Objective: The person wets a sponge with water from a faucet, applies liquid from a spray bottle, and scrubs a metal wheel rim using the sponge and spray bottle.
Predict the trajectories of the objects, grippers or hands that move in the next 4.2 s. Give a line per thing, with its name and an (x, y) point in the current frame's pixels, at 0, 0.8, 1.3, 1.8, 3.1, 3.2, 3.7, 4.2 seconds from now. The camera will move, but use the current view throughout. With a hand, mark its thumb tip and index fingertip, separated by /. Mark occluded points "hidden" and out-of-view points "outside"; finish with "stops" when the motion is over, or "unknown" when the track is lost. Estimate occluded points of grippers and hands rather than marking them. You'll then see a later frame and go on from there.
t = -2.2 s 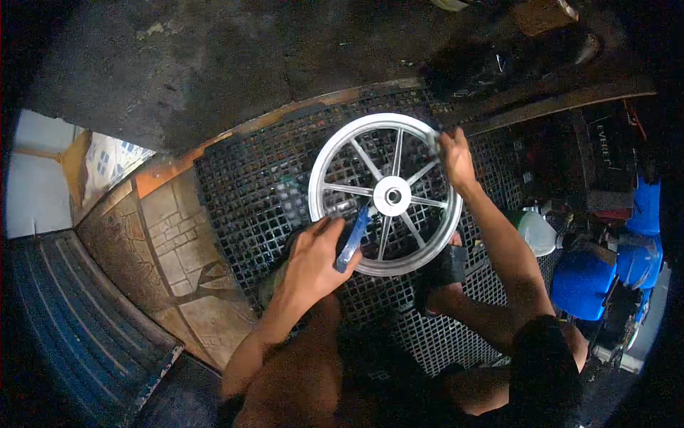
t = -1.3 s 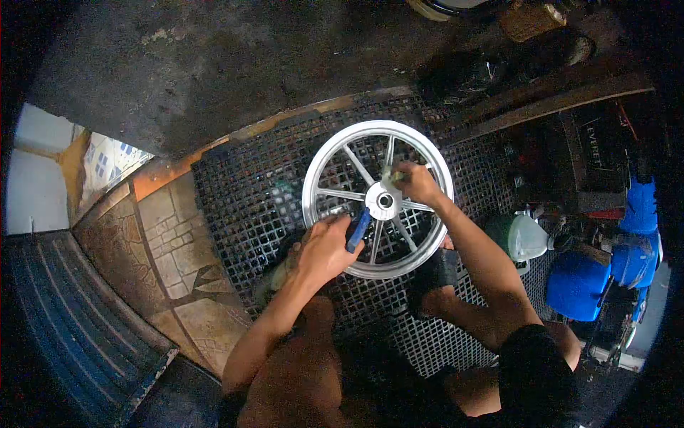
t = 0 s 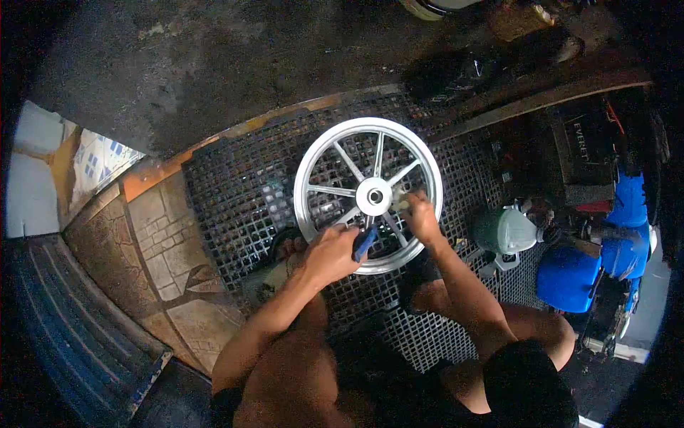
small yellow sponge: (401, 202) (367, 251) (368, 232) (338, 195) (387, 212) (388, 224) (378, 202) (396, 239)
spray bottle with blue trigger head: (362, 246) (349, 255) (336, 247) (318, 249) (348, 250) (351, 253) (349, 253) (355, 258)
left hand: (362, 253)/(355, 235) (350, 264)/(342, 244) (338, 257)/(330, 239) (322, 253)/(312, 247) (349, 259)/(341, 243) (351, 260)/(344, 243) (349, 260)/(340, 242) (354, 269)/(347, 250)
right hand: (406, 211)/(406, 201) (373, 253)/(371, 243) (374, 242)/(371, 228) (344, 206)/(339, 197) (390, 219)/(388, 203) (389, 230)/(387, 214) (380, 208)/(377, 198) (400, 245)/(395, 234)

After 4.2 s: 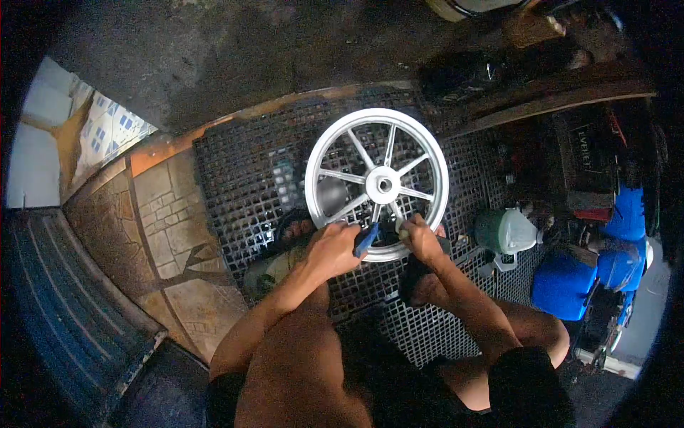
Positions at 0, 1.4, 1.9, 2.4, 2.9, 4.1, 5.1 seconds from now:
silver spoked wheel rim: (381, 185) (388, 185) (406, 152) (385, 204) (379, 204) stops
small yellow sponge: (402, 229) hidden hidden hidden hidden (422, 210) (359, 141)
spray bottle with blue trigger head: (363, 242) (211, 261) (214, 260) (208, 265) (218, 259) (303, 240) (296, 201)
left hand: (361, 253)/(355, 234) (229, 261)/(217, 243) (236, 275)/(220, 258) (246, 275)/(228, 258) (246, 270)/(226, 251) (312, 249)/(301, 218) (307, 209)/(296, 194)
right hand: (406, 235)/(401, 224) (356, 250)/(357, 235) (478, 166)/(466, 158) (411, 262)/(403, 257) (393, 257)/(388, 254) (419, 217)/(434, 205) (359, 145)/(367, 135)

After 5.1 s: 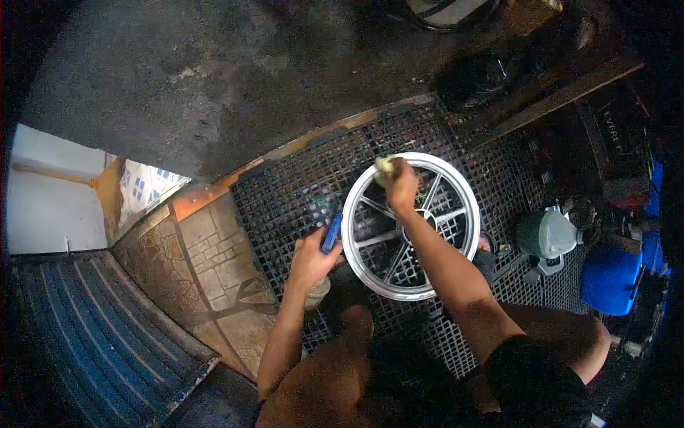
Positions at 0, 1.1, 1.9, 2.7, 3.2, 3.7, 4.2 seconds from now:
small yellow sponge: (384, 169) (347, 225) (398, 294) (467, 229) (465, 216) (442, 172) (434, 189)
spray bottle with blue trigger head: (329, 238) (327, 269) (363, 301) (391, 302) (378, 291) (364, 279) (376, 275)
left hand: (340, 245)/(329, 230) (340, 276)/(336, 268) (363, 313)/(356, 302) (399, 307)/(391, 291) (386, 293)/(377, 280) (374, 277)/(360, 270) (383, 275)/(369, 272)
right hand: (385, 174)/(391, 162) (354, 235)/(357, 222) (413, 298)/(409, 287) (478, 236)/(474, 228) (473, 217)/(468, 206) (450, 179)/(444, 164) (437, 198)/(435, 184)

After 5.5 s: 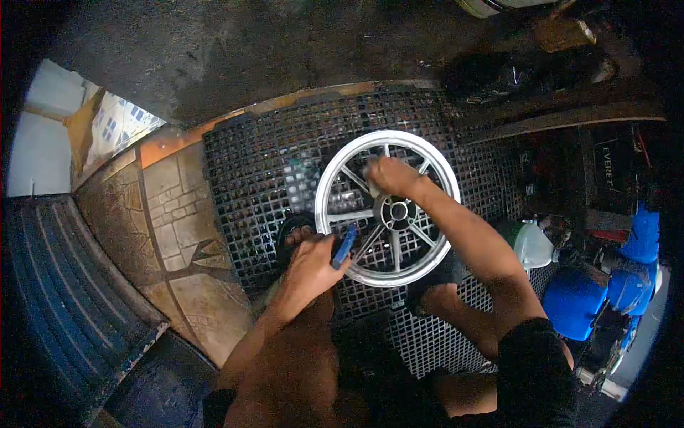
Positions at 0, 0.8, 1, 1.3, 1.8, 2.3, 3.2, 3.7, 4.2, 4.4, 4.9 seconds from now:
small yellow sponge: (373, 184) (366, 183) (380, 160) (444, 156) (460, 221) (450, 239) (405, 249) (376, 238) (422, 232) stops
spray bottle with blue trigger head: (343, 249) (343, 248) (343, 248) (341, 247) (335, 244) (343, 253) (362, 261) (362, 262) (371, 275) stops
left hand: (346, 258)/(334, 245) (346, 257)/(333, 245) (345, 257)/(332, 246) (346, 256)/(332, 246) (341, 254)/(325, 248) (348, 261)/(333, 251) (364, 270)/(351, 257) (364, 271)/(352, 258) (375, 282)/(366, 267) stops
right hand: (375, 179)/(370, 175) (374, 176)/(375, 176) (391, 169)/(389, 164) (447, 172)/(446, 159) (461, 232)/(464, 220) (451, 247)/(454, 237) (408, 258)/(411, 247) (369, 251)/(371, 243) (422, 241)/(425, 230) (422, 243)/(423, 232) (425, 239)/(427, 228)

